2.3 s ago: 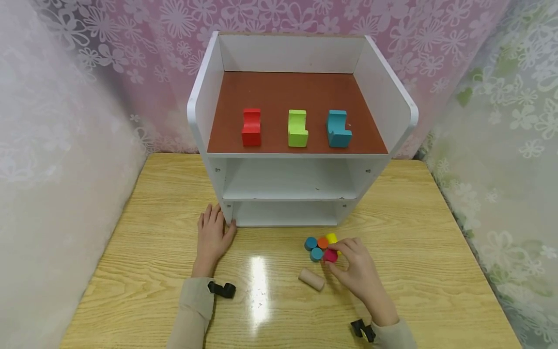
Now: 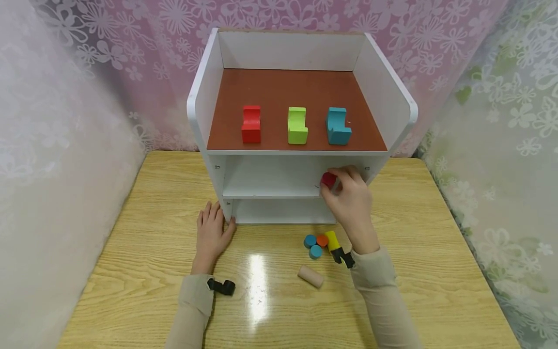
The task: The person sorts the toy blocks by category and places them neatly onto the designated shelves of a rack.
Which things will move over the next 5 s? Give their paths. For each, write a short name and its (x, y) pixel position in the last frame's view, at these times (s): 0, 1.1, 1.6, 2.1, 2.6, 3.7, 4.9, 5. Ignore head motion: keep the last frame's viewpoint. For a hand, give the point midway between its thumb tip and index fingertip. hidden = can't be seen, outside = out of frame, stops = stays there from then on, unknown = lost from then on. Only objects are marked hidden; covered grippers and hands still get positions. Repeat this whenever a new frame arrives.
right hand: (331, 179) (330, 177) (336, 186) (327, 210) (324, 230) (326, 241) stops

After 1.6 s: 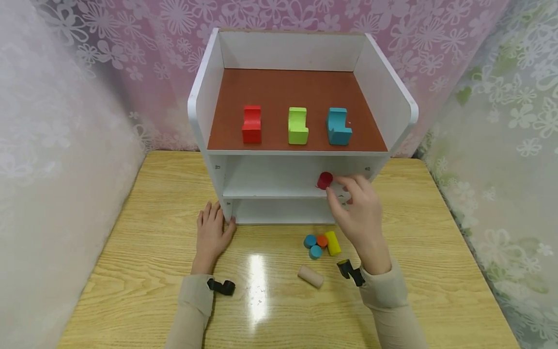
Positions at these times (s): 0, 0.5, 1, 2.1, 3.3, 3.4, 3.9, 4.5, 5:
orange cylinder block: (322, 240) (322, 240) (322, 240) (322, 241) (323, 240) (323, 239) (322, 235) (320, 228) (316, 214)
right hand: (337, 186) (327, 211) (325, 231) (326, 241) (326, 240) (327, 239) (326, 236) (323, 230) (321, 216)

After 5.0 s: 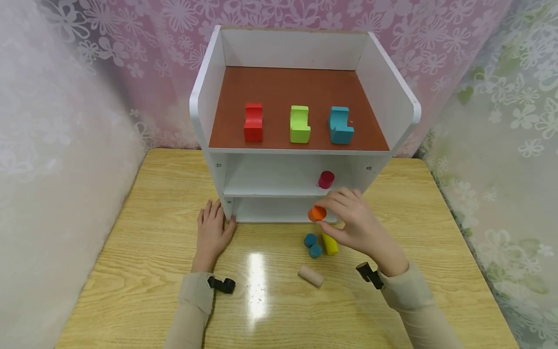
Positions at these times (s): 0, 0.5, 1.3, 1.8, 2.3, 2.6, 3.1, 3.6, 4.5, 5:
orange cylinder block: (317, 213) (307, 194) (288, 180) stops
right hand: (322, 215) (312, 196) (292, 181) (292, 180) (294, 180) (299, 189) (306, 215) (314, 233) (320, 248) (320, 251)

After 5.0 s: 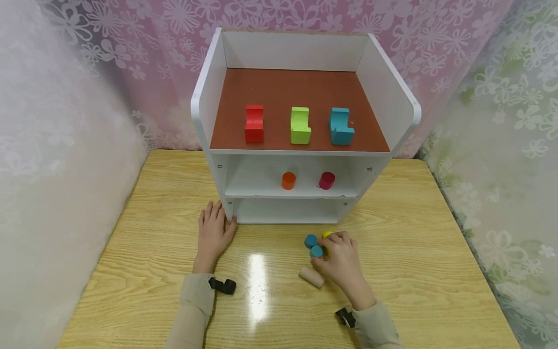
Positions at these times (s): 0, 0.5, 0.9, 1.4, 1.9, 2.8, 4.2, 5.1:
teal cylinder block: (316, 251) (317, 250) (320, 250) (322, 245) (323, 240) (312, 225) (254, 182) (244, 175)
right hand: (321, 251) (322, 252) (324, 250) (327, 245) (328, 240) (319, 226) (259, 184) (253, 179)

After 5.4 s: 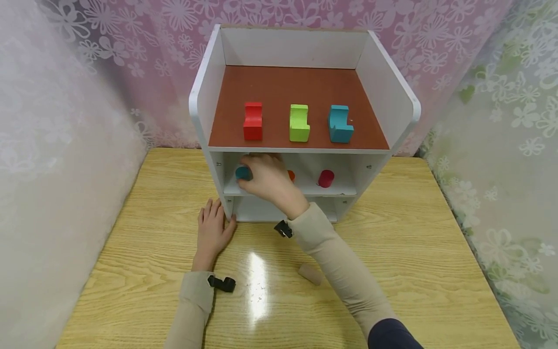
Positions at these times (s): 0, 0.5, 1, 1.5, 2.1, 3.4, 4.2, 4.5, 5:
right hand: (250, 177) (249, 174) (260, 178) (279, 192) (299, 210) (315, 234) stops

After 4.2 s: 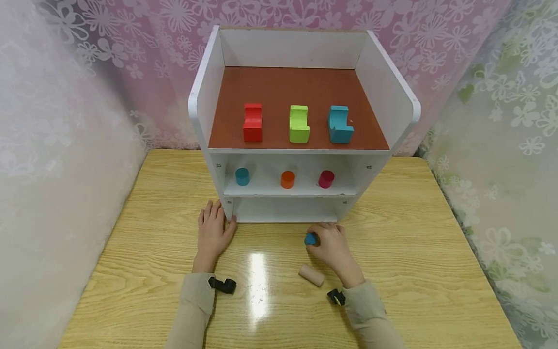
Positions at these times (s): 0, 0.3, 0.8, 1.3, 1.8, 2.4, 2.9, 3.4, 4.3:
blue cylinder block: (310, 238) (311, 239) (311, 237) (312, 235) (312, 231) (309, 228) (298, 222) (282, 205) (267, 176)
right hand: (314, 239) (315, 239) (315, 238) (316, 235) (319, 233) (315, 228) (302, 222) (287, 205) (270, 178)

